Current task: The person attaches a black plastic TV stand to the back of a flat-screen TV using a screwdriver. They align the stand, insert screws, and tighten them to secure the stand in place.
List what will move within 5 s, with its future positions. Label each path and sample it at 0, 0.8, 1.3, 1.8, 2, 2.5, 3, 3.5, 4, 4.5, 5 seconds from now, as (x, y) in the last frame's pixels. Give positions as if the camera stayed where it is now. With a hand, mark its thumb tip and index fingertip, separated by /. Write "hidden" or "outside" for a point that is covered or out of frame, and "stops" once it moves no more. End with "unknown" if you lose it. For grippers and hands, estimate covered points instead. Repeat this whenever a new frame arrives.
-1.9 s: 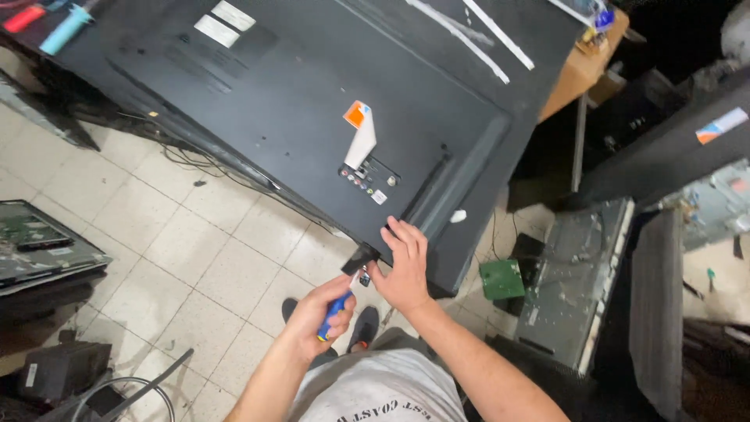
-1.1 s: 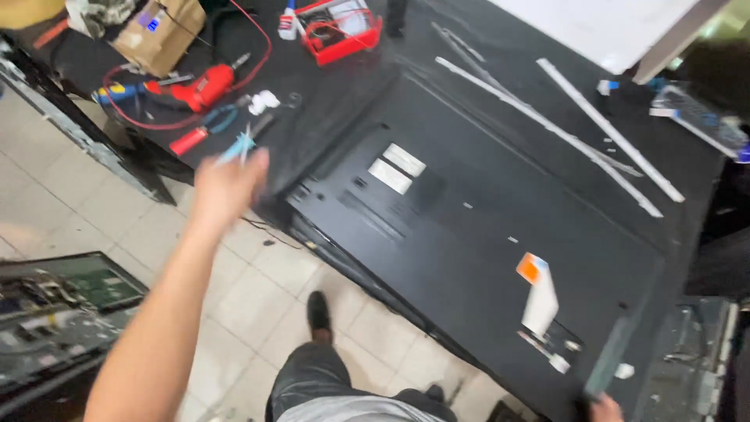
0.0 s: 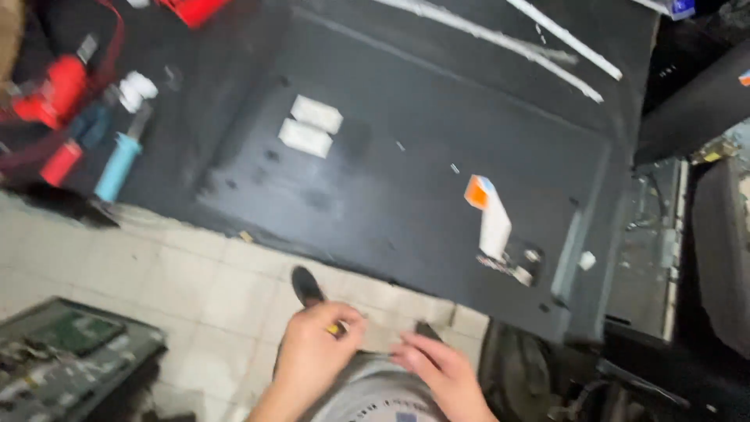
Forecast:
small blue and yellow screwdriver: (336, 329) outside outside outside (519, 397) (522, 395) (521, 393) (520, 407) (524, 395) (510, 393) (515, 380)
black plastic TV stand leg: hidden (517, 337) (520, 337) (514, 322) (514, 311) (514, 305) (514, 310) (519, 320) (517, 320) (523, 357) (526, 356)
left hand: (357, 321)/(358, 323) outside outside outside/(515, 408) (525, 409)/(514, 381) (531, 405)/(531, 384) (531, 402)/(509, 376) outside/(509, 418) (541, 418)/(522, 401) (508, 382)/(524, 386) (521, 376)/(510, 362)
right hand: (410, 351)/(401, 344) (522, 389)/(512, 379) (522, 372)/(509, 371) (515, 350)/(501, 342) (518, 332)/(505, 324) (519, 324)/(508, 314) (510, 332)/(507, 326) (517, 341)/(505, 329) (521, 339)/(506, 325) (541, 349)/(564, 330) (526, 342)/(562, 299)

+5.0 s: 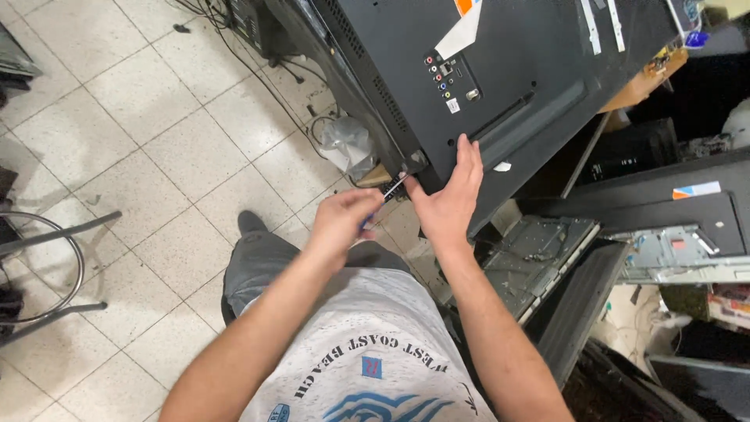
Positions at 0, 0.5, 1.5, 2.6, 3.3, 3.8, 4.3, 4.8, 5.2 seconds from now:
small blue and yellow screwdriver: (375, 207) (383, 201) (388, 191) (384, 186) (371, 201) (181, 47) outside outside outside
left hand: (383, 200)/(381, 194) (387, 207)/(382, 196) (385, 205)/(382, 196) (386, 201)/(386, 194) (377, 205)/(369, 205) (192, 51)/(189, 54) outside outside outside
right hand: (408, 175)/(465, 135) (405, 174)/(466, 140) (407, 181)/(465, 141) (408, 183)/(464, 140) (420, 196)/(461, 150) outside outside outside outside

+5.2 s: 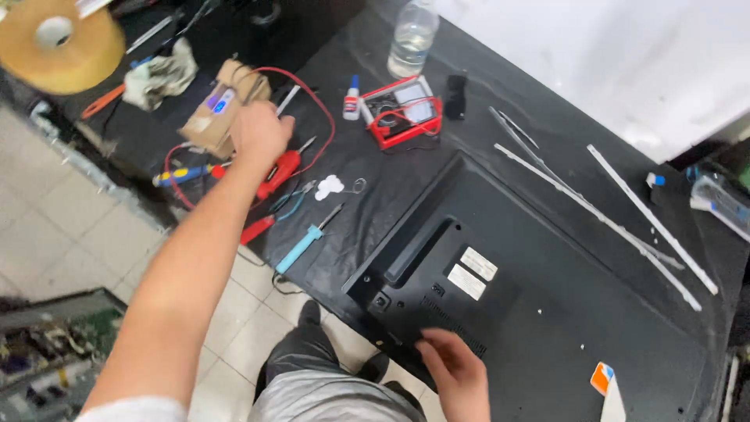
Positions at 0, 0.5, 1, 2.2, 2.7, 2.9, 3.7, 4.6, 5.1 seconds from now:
small blue and yellow screwdriver: (281, 105) (272, 86) (235, 85) outside (270, 381) (295, 360) (368, 294) (312, 355) (332, 344)
black plastic TV stand leg: (271, 101) (260, 101) (246, 101) (371, 403) (327, 363) (329, 367) (364, 343) (359, 356) (355, 355)
left hand: (286, 120)/(274, 127) (299, 87)/(291, 96) (239, 101)/(208, 109) outside (293, 385)/(299, 379) (313, 363)/(319, 355) (380, 298)/(395, 287) (330, 354)/(330, 352) (355, 345)/(355, 335)
right hand: (423, 344)/(420, 334) (426, 352)/(430, 345) (390, 311)/(393, 301) (364, 403)/(373, 408) (325, 365)/(350, 361) (340, 358)/(352, 347) (379, 344)/(380, 336) (372, 353)/(377, 347) (369, 348)/(376, 348)

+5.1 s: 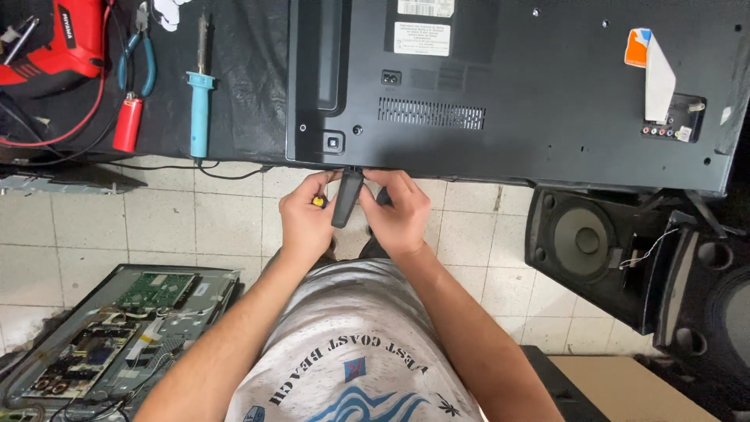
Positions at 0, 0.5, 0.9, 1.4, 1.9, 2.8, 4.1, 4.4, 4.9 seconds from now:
small blue and yellow screwdriver: (320, 199) (319, 192) (322, 197) (323, 198) (326, 204) (323, 234) (329, 196) stops
black plastic TV stand leg: (348, 196) (349, 196) (352, 197) (352, 198) (352, 205) (362, 228) (363, 192) (359, 192) (358, 197)
left hand: (345, 186)/(338, 176) (344, 175)/(341, 168) (342, 176)/(343, 177) (344, 176)/(344, 176) (344, 185)/(344, 183) (335, 223)/(335, 210) (344, 184)/(344, 171) (343, 181)/(344, 171) (340, 179)/(343, 176)
right hand: (361, 180)/(366, 176) (369, 181)/(365, 183) (367, 179)/(366, 176) (369, 180)/(367, 177) (366, 186)/(367, 183) (350, 225)/(354, 196) (401, 203)/(396, 208) (404, 202)/(404, 200) (366, 186)/(374, 180)

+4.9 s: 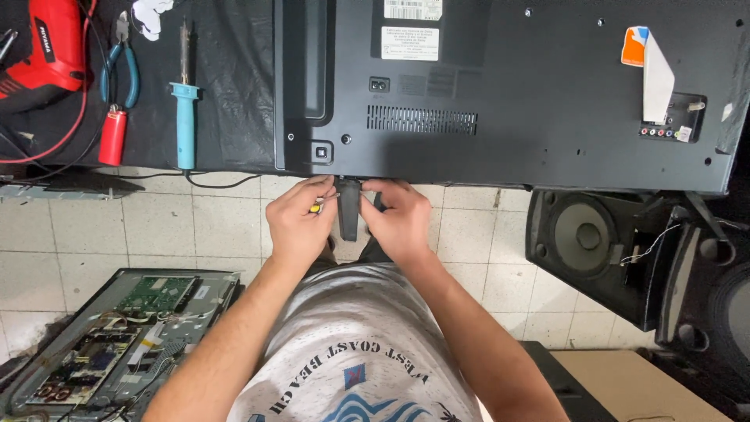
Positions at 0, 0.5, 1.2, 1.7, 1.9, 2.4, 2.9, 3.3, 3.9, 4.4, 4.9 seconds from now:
right hand: (358, 195)/(365, 188) (359, 192)/(360, 184) (358, 192)/(361, 182) (359, 191)/(363, 181) (359, 190)/(363, 180) (362, 191)/(365, 183) (360, 189)/(362, 184) (363, 189)/(364, 188) (370, 191)/(368, 188) (368, 194)/(371, 193) (374, 211)/(370, 202)

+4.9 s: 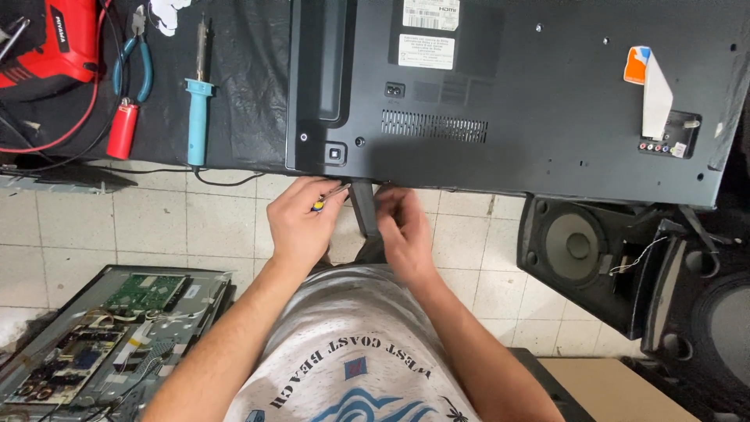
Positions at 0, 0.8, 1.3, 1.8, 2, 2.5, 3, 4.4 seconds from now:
small blue and yellow screwdriver: (323, 200) (325, 192) (328, 189) (326, 176) (330, 168) (315, 158) (311, 167) hidden
black plastic TV stand leg: (363, 206) (365, 192) (365, 191) (362, 192) (364, 182) (353, 186) stops
left hand: (344, 186)/(341, 186) (344, 185)/(339, 190) (343, 196)/(338, 194) (348, 190)/(333, 195) (350, 185)/(332, 187) (354, 173)/(329, 176) (353, 180)/(326, 185) (344, 279)/(345, 287)
right hand: (381, 213)/(378, 203) (362, 216)/(364, 202) (362, 206)/(356, 196) (357, 210)/(355, 202) (362, 198)/(362, 191) (359, 198)/(354, 199) (358, 195)/(354, 193) (351, 189)/(340, 183)

